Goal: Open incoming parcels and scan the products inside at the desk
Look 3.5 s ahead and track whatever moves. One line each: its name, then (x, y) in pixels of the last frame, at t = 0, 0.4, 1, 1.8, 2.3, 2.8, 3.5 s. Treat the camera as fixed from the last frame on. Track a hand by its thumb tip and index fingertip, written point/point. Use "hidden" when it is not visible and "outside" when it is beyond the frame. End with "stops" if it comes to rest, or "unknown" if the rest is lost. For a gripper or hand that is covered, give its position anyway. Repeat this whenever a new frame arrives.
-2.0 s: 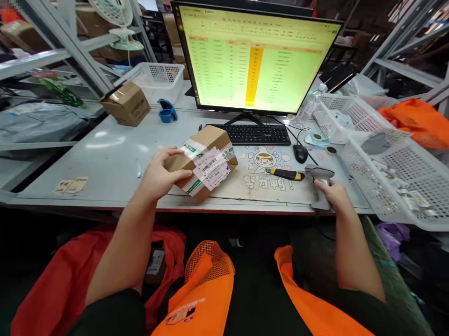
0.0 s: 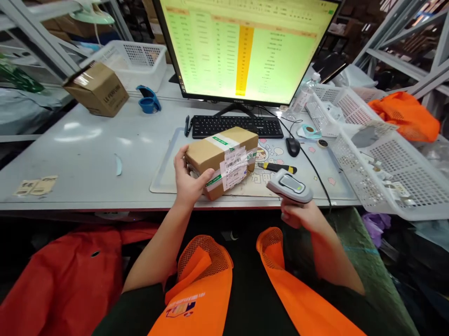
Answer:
taped cardboard parcel with shipping label: hidden (194, 167) (203, 157) (185, 175) (184, 173) stops
gray handheld barcode scanner: (290, 190) (322, 175) (327, 179) stops
yellow and black utility knife: (277, 168) (277, 168) (277, 168) (272, 173) (227, 193) (227, 189) (241, 165)
right hand: (280, 208)/(275, 192) (324, 178)/(330, 182) (259, 136)/(262, 130) (269, 177)/(270, 169) (229, 199)/(226, 190) (228, 196)/(227, 187) (240, 169)/(239, 161)

